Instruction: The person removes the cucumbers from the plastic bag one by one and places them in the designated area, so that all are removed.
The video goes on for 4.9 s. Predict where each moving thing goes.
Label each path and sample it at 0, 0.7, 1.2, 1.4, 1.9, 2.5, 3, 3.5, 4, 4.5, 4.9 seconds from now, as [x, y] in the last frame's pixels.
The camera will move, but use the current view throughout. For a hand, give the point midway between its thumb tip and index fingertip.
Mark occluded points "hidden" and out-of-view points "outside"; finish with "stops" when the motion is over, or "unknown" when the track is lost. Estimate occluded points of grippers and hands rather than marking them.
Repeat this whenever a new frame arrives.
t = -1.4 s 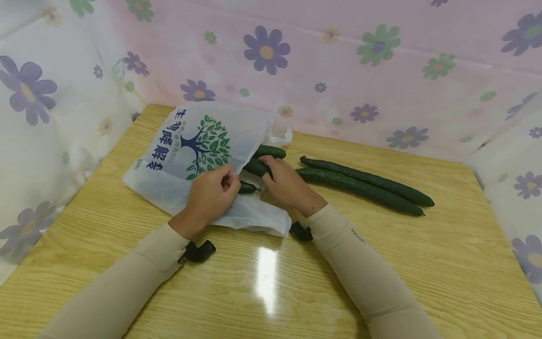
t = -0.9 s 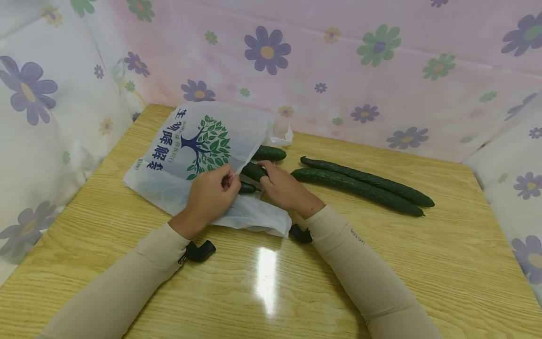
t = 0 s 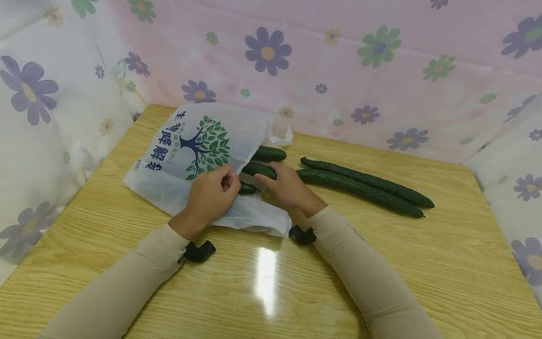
green cucumber: [257, 169] [262, 174] [270, 176] [274, 177] [282, 178] [292, 184] [305, 184] [325, 185] [346, 187] [355, 194] [355, 201]
right hand: [263, 172] [280, 178] [296, 183] [303, 185] [318, 189] [336, 197] [352, 199] [379, 205] [401, 208] [408, 212] [407, 216]

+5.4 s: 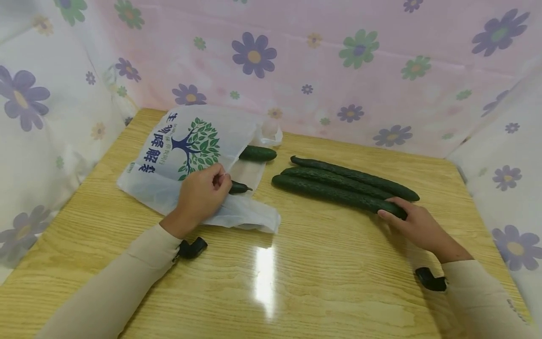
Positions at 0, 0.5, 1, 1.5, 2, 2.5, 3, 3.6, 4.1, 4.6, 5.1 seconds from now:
green cucumber: hidden hidden [234, 205] [234, 205] [234, 205] [241, 211] [240, 208] [242, 205] [244, 200] [250, 194] [259, 194]
left hand: [228, 182] [222, 189] [226, 193] [225, 193] [224, 192] [226, 193] [227, 197] [228, 201] [225, 197] stops
right hand: [389, 208] [391, 211] [347, 198] [290, 198] [252, 207] [246, 214] [246, 214] [246, 214] [253, 211] [270, 207] [285, 207]

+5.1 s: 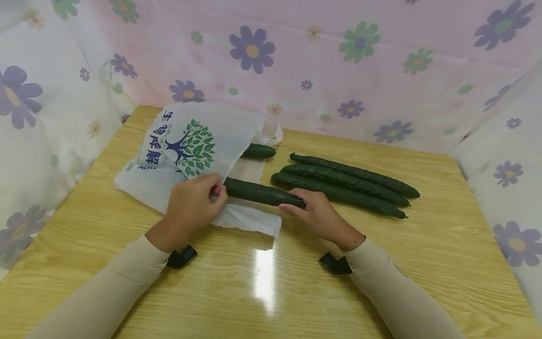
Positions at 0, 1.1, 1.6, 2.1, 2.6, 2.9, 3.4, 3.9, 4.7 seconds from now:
green cucumber: [258, 193] [278, 194] [288, 195] [319, 203] [330, 206] [335, 208] stops
right hand: [285, 205] [326, 208] [341, 211] [372, 217] [384, 222] [387, 223] [389, 221] [388, 222] [366, 205]

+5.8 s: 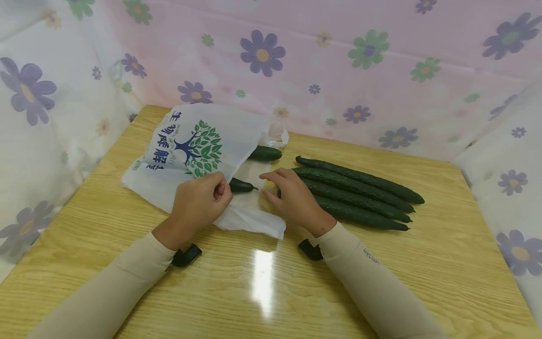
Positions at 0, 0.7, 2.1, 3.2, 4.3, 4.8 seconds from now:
green cucumber: [240, 186] [237, 185] [238, 181] [257, 171] [300, 169] [326, 184]
right hand: [266, 185] [241, 179] [243, 178] [258, 173] [338, 181] [370, 196]

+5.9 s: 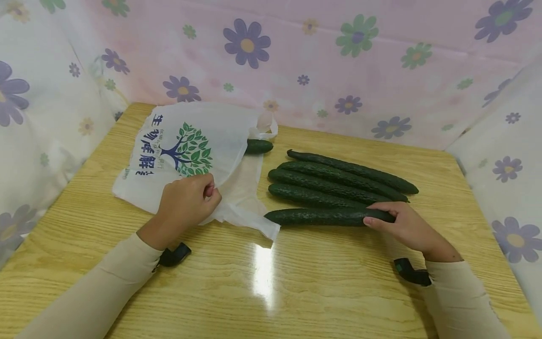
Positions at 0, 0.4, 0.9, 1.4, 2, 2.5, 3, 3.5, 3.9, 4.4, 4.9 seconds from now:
green cucumber: [330, 217] [334, 214] [334, 220] [335, 220] [317, 219] stops
green cucumber: [257, 147] [257, 147] [257, 147] [257, 147] [257, 147] [257, 147] [256, 147] [253, 146] [250, 148] [246, 152] [249, 146]
right hand: [372, 216] [377, 216] [377, 229] [383, 226] [350, 203] [300, 176] [262, 154] [255, 148] [254, 149] [251, 157] [254, 152]

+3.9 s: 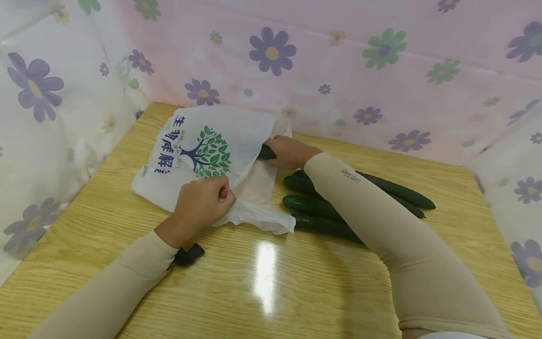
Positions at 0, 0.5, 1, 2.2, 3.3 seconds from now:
green cucumber: [267, 153] [262, 157] [267, 151] [307, 145] [351, 160]
right hand: [271, 154] [267, 161] [271, 157] [347, 154] [391, 167]

